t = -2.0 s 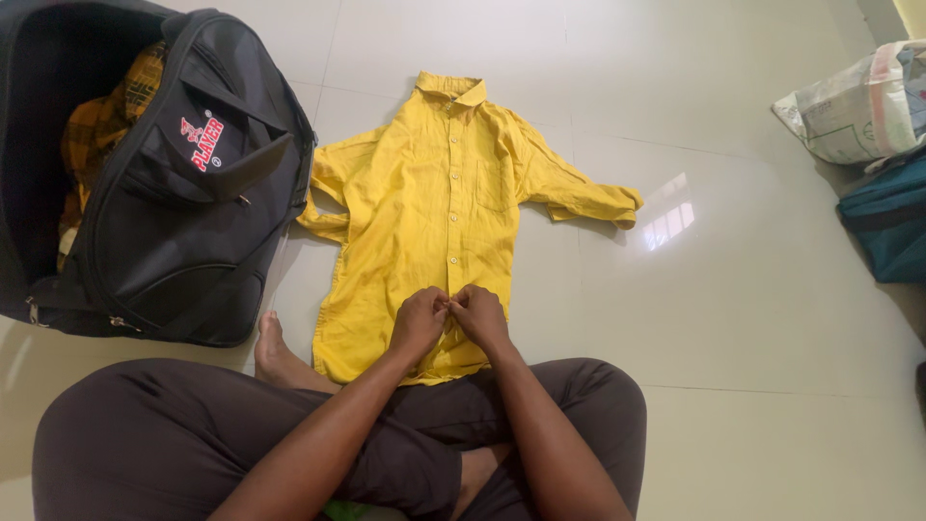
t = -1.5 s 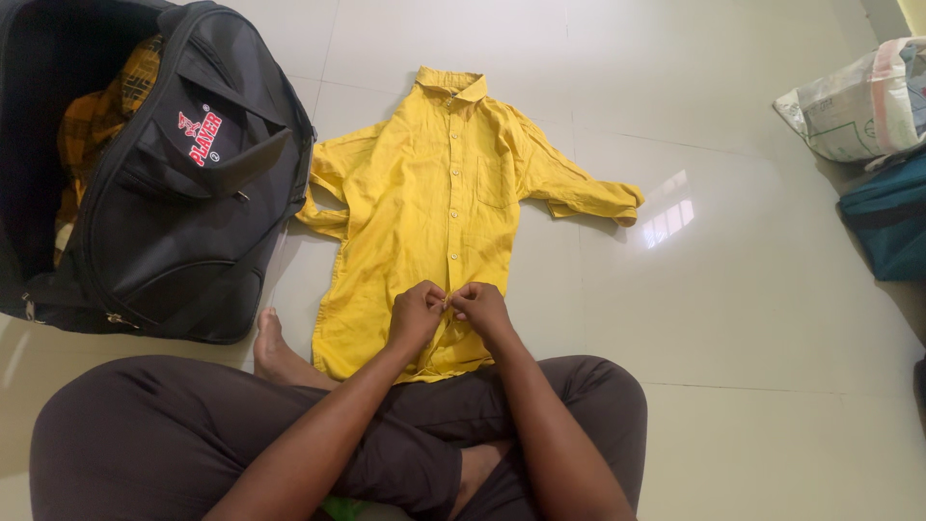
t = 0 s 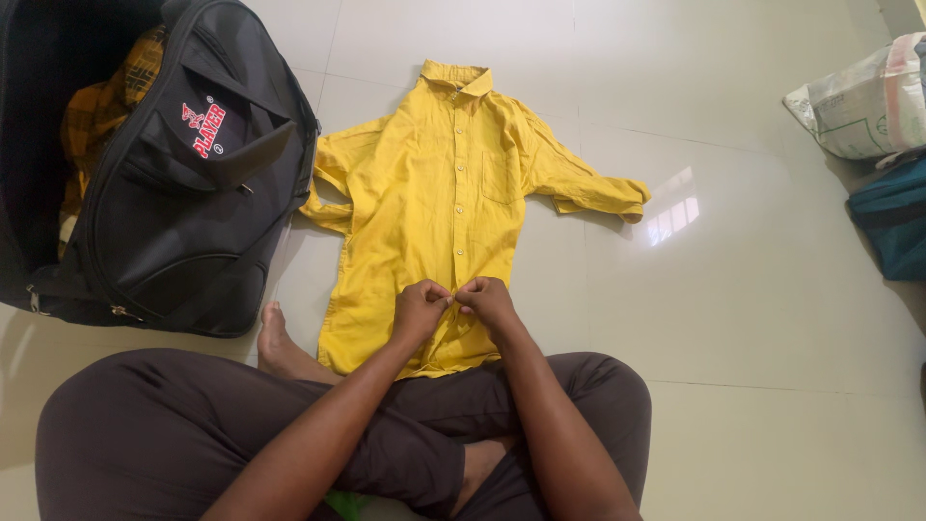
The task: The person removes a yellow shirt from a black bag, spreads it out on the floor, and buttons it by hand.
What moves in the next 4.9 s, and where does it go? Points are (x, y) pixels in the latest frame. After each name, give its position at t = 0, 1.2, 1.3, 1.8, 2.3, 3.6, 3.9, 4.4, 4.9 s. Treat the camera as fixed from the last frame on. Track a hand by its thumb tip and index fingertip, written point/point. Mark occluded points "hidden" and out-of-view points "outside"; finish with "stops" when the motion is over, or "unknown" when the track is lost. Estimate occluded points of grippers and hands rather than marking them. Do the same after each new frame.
left hand: (450, 298)/(445, 297) (451, 298)/(444, 296) (454, 299)/(446, 297) (433, 289)/(426, 290) (452, 320)/(420, 258) (430, 346)/(411, 282) (448, 315)/(436, 273) (440, 290)/(437, 273) (441, 296)/(439, 282)
right hand: (458, 296)/(463, 297) (462, 301)/(466, 301) (465, 296)/(470, 296) (470, 332)/(482, 310) (463, 296)/(492, 241) (494, 300)/(524, 266) (480, 286)/(493, 247) (455, 294)/(468, 286) (446, 298)/(462, 287)

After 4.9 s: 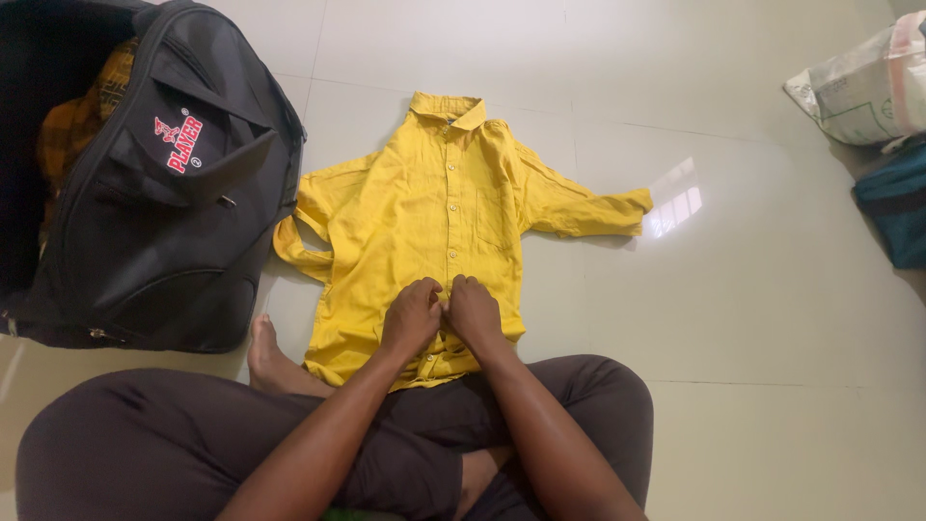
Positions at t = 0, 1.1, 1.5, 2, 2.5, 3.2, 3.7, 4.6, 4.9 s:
left hand: (438, 304)/(436, 290) (447, 302)/(443, 298) (447, 300)/(443, 293) (446, 300)/(442, 295) (445, 300)/(440, 299) (448, 301)/(444, 300) (444, 294)/(440, 297) (439, 299)/(434, 299) (431, 289)/(420, 271)
right hand: (444, 305)/(460, 293) (452, 298)/(459, 298) (453, 296)/(458, 300) (451, 292)/(455, 297) (451, 296)/(457, 299) (453, 297)/(459, 297) (449, 295)/(458, 295) (451, 333)/(461, 303) (477, 271)/(492, 251)

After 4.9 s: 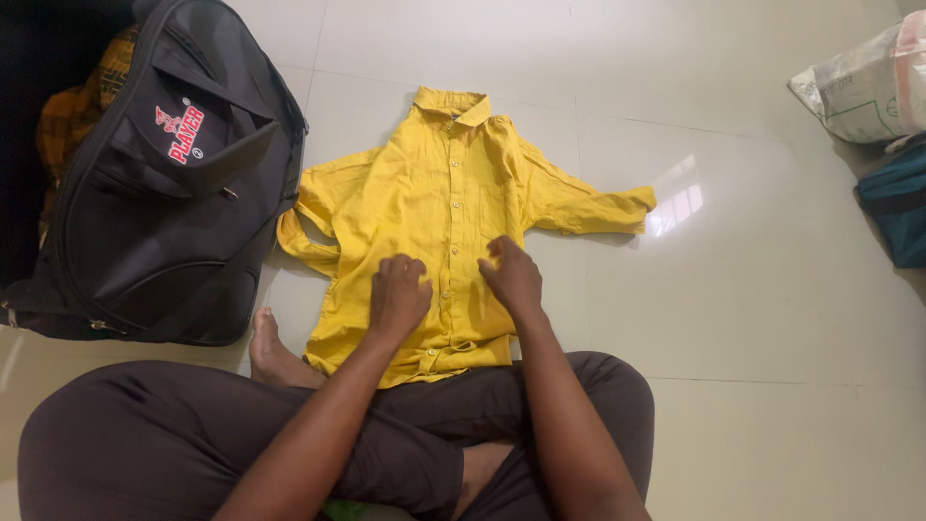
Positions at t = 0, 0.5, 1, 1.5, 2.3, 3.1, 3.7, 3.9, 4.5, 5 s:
yellow button-up shirt: (438, 232) (440, 248) stops
left hand: (432, 286)/(421, 268) (421, 330)/(400, 277) (446, 316)/(429, 264) (439, 296)/(440, 270) (453, 290)/(453, 279) (451, 288)/(453, 274) (453, 288)/(454, 274) (455, 288)/(453, 275) (449, 287)/(450, 277) (451, 285)/(449, 281)
right hand: (478, 268)/(493, 248) (470, 325)/(490, 269) (471, 280)/(481, 269) (450, 290)/(466, 280) (460, 283)/(467, 284) (458, 282)/(464, 285) stops

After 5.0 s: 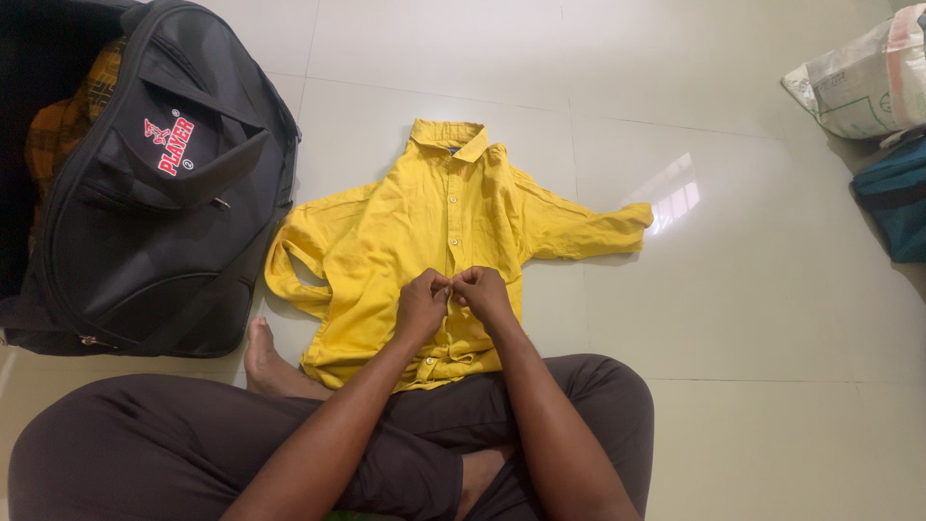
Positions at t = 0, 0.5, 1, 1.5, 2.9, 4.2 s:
yellow button-up shirt: (438, 255) (438, 254) (438, 253) (438, 253) (435, 273) (436, 272)
left hand: (447, 287)/(445, 284) (445, 287)/(445, 285) (449, 286)/(449, 283) (436, 277)/(433, 271) (443, 300)/(425, 266) (443, 283)/(441, 266)
right hand: (453, 282)/(456, 286) (454, 282)/(456, 286) (454, 280)/(458, 282) (471, 276)/(480, 276) (464, 281)/(472, 278) (456, 276)/(463, 276)

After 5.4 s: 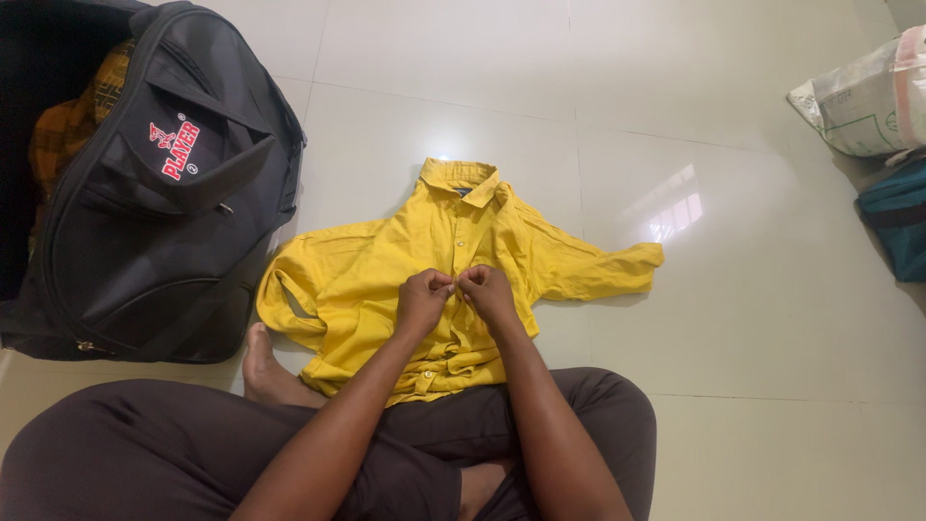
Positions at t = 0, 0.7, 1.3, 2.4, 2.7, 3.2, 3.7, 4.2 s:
left hand: (452, 286)/(447, 282) (451, 285)/(447, 277) (437, 294)/(409, 251) (434, 277)/(430, 260) (442, 275)/(441, 256) (446, 269)/(446, 258) (445, 266)/(440, 266) (445, 270)/(442, 267)
right hand: (459, 281)/(461, 282) (463, 279)/(468, 280) (481, 295)/(503, 260) (446, 272)/(456, 264) (454, 266)/(459, 265) stops

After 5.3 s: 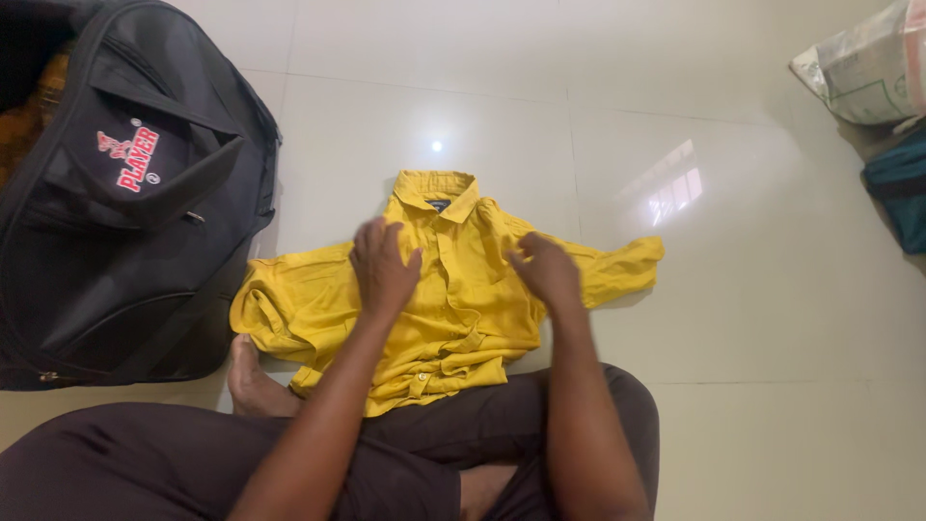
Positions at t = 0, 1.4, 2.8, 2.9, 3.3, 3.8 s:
yellow button-up shirt: (434, 295) (453, 228) outside (795, 354) (756, 389) (748, 379)
left hand: (421, 254)/(400, 226) outside outside/(713, 465) outside/(708, 469) outside/(661, 511) (553, 486)/(583, 449)
right hand: (509, 254)/(522, 245) (542, 243)/(562, 216) (887, 309)/outside (773, 335)/(830, 331) (711, 433)/(745, 422) (710, 414)/(744, 402)

